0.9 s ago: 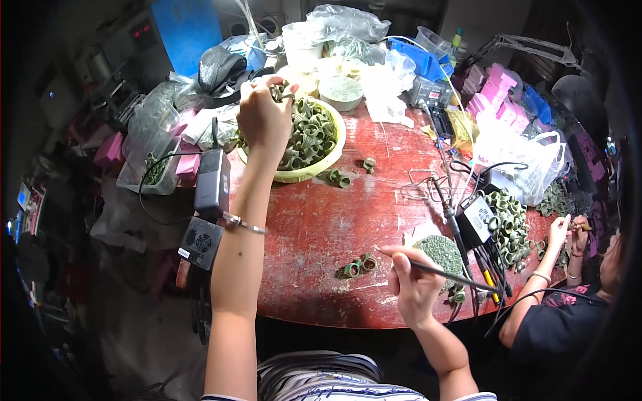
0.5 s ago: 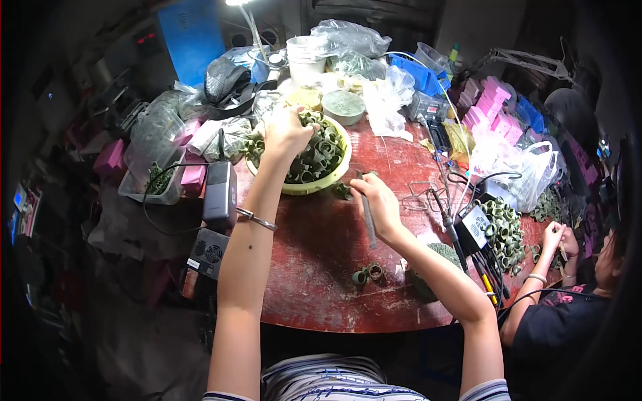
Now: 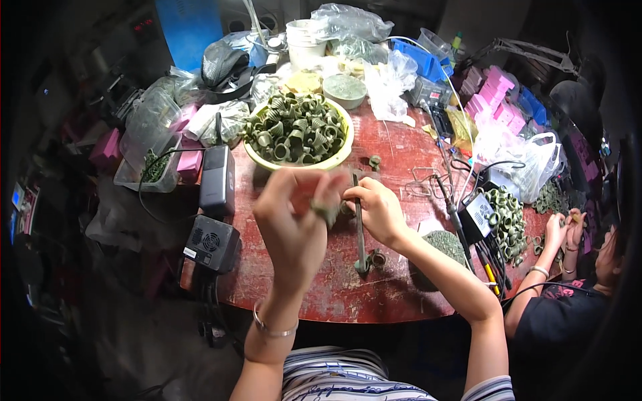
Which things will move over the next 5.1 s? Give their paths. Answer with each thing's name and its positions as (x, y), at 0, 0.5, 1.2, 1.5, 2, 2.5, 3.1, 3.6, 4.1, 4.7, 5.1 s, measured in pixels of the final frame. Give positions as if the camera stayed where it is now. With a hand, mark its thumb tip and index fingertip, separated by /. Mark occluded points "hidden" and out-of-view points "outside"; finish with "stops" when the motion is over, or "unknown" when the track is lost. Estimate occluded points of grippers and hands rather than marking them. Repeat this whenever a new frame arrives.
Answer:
thin dark metal carving tool: (359, 223) (411, 293) (403, 316) (413, 272) (421, 304) (419, 319) (422, 311) (413, 295) (370, 239) (425, 322) (414, 308)
green wax ring with stem: (348, 209) (343, 267) (348, 262) (363, 270) (350, 267) (352, 272) (348, 270) (339, 262) (330, 264) (318, 267) (325, 272)
green wax ring with stem: (347, 209) (356, 208) (356, 208) (356, 208) (356, 208) (356, 208) (356, 208) (356, 208) (357, 219) (347, 282) (351, 290)
left hand: (339, 172)/(326, 174) (347, 290)/(355, 267) (351, 298)/(350, 272) (362, 306)/(369, 277) (355, 303)/(359, 276) (357, 308)/(360, 280) (368, 308)/(363, 279) (355, 295)/(354, 266) (330, 259)/(337, 246) (346, 299)/(352, 268) (356, 304)/(349, 275)
right hand: (352, 205)/(349, 198) (390, 287)/(390, 258) (373, 319)/(377, 295) (380, 277)/(373, 270) (400, 304)/(392, 296) (385, 310)/(381, 297) (400, 305)/(391, 297) (374, 268)/(370, 253) (363, 219)/(362, 208) (383, 318)/(381, 290) (377, 309)/(376, 296)

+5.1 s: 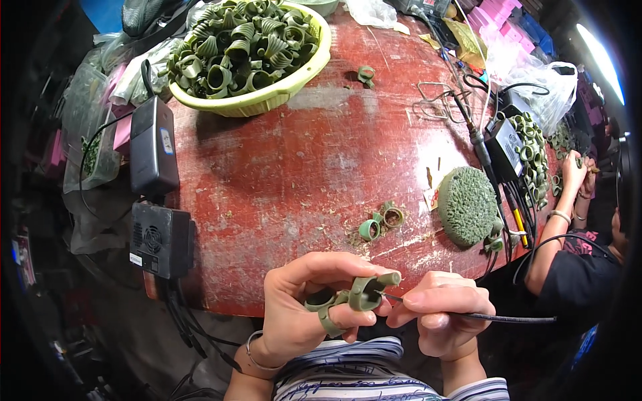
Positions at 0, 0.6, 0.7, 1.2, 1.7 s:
green wax ring with stem: (321, 299) (330, 292) (335, 294) (341, 288) (336, 288)
green wax ring with stem: (368, 292) (373, 286) (379, 288) (382, 273) (375, 275)
left hand: (378, 313)/(359, 263) (386, 310)/(355, 254) (387, 311)/(358, 256) (378, 295)/(375, 251) (381, 306)/(353, 244)
right hand: (412, 319)/(408, 298) (414, 325)/(408, 304) (419, 320)/(412, 298) (431, 325)/(446, 288) (441, 312)/(430, 286)

